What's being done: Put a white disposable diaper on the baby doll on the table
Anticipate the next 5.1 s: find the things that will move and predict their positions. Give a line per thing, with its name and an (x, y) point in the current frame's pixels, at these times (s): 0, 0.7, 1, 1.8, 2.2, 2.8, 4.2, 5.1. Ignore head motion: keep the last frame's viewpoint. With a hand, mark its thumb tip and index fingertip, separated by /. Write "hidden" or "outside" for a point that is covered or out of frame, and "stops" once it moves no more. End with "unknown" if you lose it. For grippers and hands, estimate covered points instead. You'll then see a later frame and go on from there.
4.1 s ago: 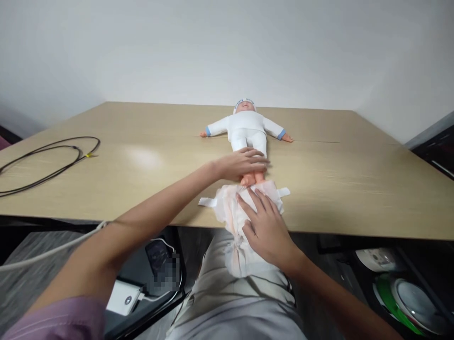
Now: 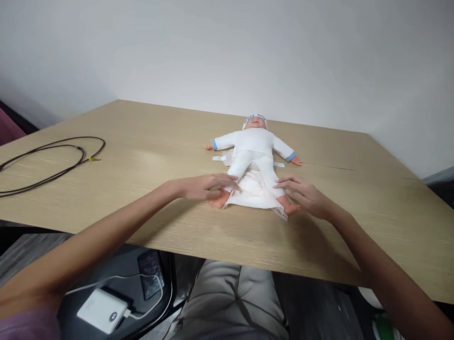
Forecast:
baby doll in white outfit: (253, 151) (251, 164) stops
white disposable diaper: (253, 189) (254, 165) (252, 157) (248, 173) (250, 181) (249, 179) stops
left hand: (224, 197)/(242, 192) (241, 148)/(235, 157) (248, 134)/(242, 142) (233, 144)/(228, 153) (274, 163)/(270, 160) (273, 177)/(270, 163) (231, 156)/(230, 151) (222, 161)/(208, 168)
right hand: (285, 192)/(275, 190) (273, 156)/(272, 164) (267, 138)/(267, 147) (282, 173)/(280, 175) (279, 182)/(285, 183) (275, 161)/(277, 170) (268, 173)/(262, 160) (237, 155)/(231, 150)

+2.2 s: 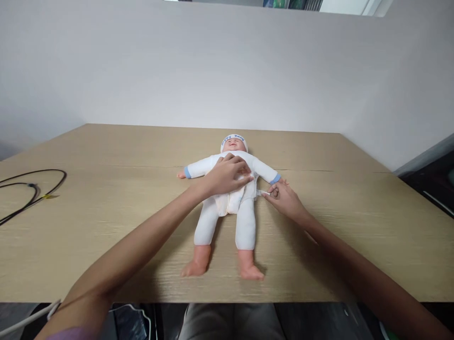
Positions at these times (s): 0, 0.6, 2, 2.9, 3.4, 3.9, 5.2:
left hand: (252, 177)/(249, 174) (254, 190)/(250, 175) (209, 174)/(208, 168) (197, 182)/(184, 190) (223, 168)/(213, 180) (216, 175)/(216, 172) (215, 179)/(210, 171)
right hand: (263, 193)/(270, 193) (253, 174)/(258, 182) (247, 189)/(239, 175) (215, 172)/(208, 167) (219, 161)/(213, 158) (216, 170)/(233, 174) (246, 172)/(252, 169)

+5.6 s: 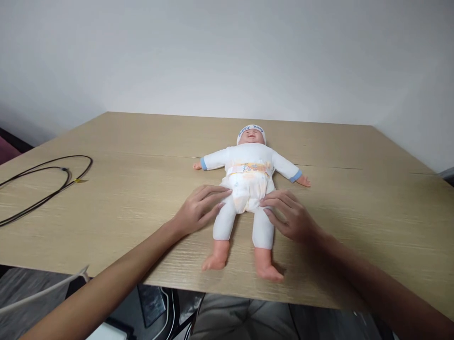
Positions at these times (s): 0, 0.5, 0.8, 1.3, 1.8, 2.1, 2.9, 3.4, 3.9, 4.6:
left hand: (220, 205)/(232, 194) (234, 217)/(232, 209) (250, 215)/(238, 205) (245, 210)/(247, 205) (248, 207)/(234, 201) (243, 207)/(232, 199) (245, 204)/(247, 199) (245, 213)/(242, 207) (238, 206)/(244, 195) (214, 179)/(215, 187)
right hand: (268, 210)/(262, 208) (261, 222)/(261, 226) (260, 213)/(267, 213) (262, 213)/(262, 208) (264, 207)/(278, 198) (265, 205)/(270, 206) (259, 207)/(263, 209) (256, 208)/(258, 209) (260, 209)/(264, 199) (289, 181)/(288, 187)

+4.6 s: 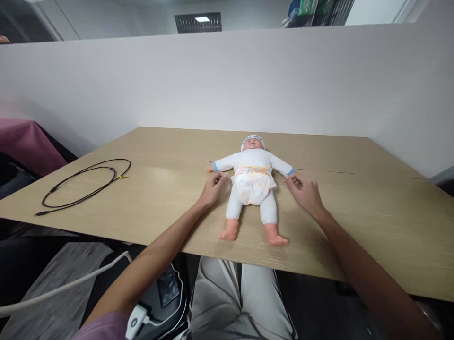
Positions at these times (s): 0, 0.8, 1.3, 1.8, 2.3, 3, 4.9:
baby doll in white outfit: (253, 174) (253, 176) (254, 179) (285, 229) outside outside outside
white disposable diaper: (253, 185) (254, 190) (256, 192) (299, 252) outside outside hidden
left hand: (226, 175)/(227, 183) (230, 171)/(225, 159) (231, 172)/(226, 167) (229, 225)/(227, 212) outside outside outside
right hand: (286, 178)/(286, 184) (281, 175)/(286, 165) (276, 176)/(282, 173) (300, 204)/(298, 198) (293, 339)/(279, 311) outside unknown

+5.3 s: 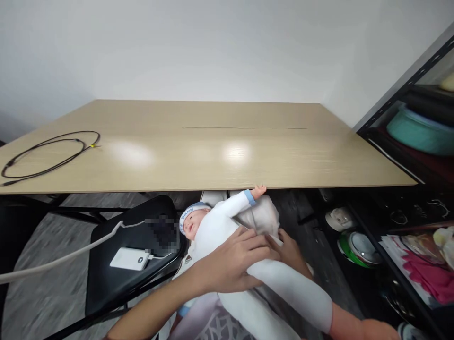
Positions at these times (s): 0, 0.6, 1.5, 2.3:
baby doll in white outfit: (231, 257) (237, 255) (239, 195) (232, 153)
white disposable diaper: (262, 220) (240, 199) stops
left hand: (269, 281)/(282, 261) (209, 273)/(200, 253) (191, 199)/(192, 178) (206, 143)/(201, 138)
right hand: (262, 231)/(267, 237) (246, 218)/(237, 206) (268, 172)/(262, 161) (254, 141)/(255, 137)

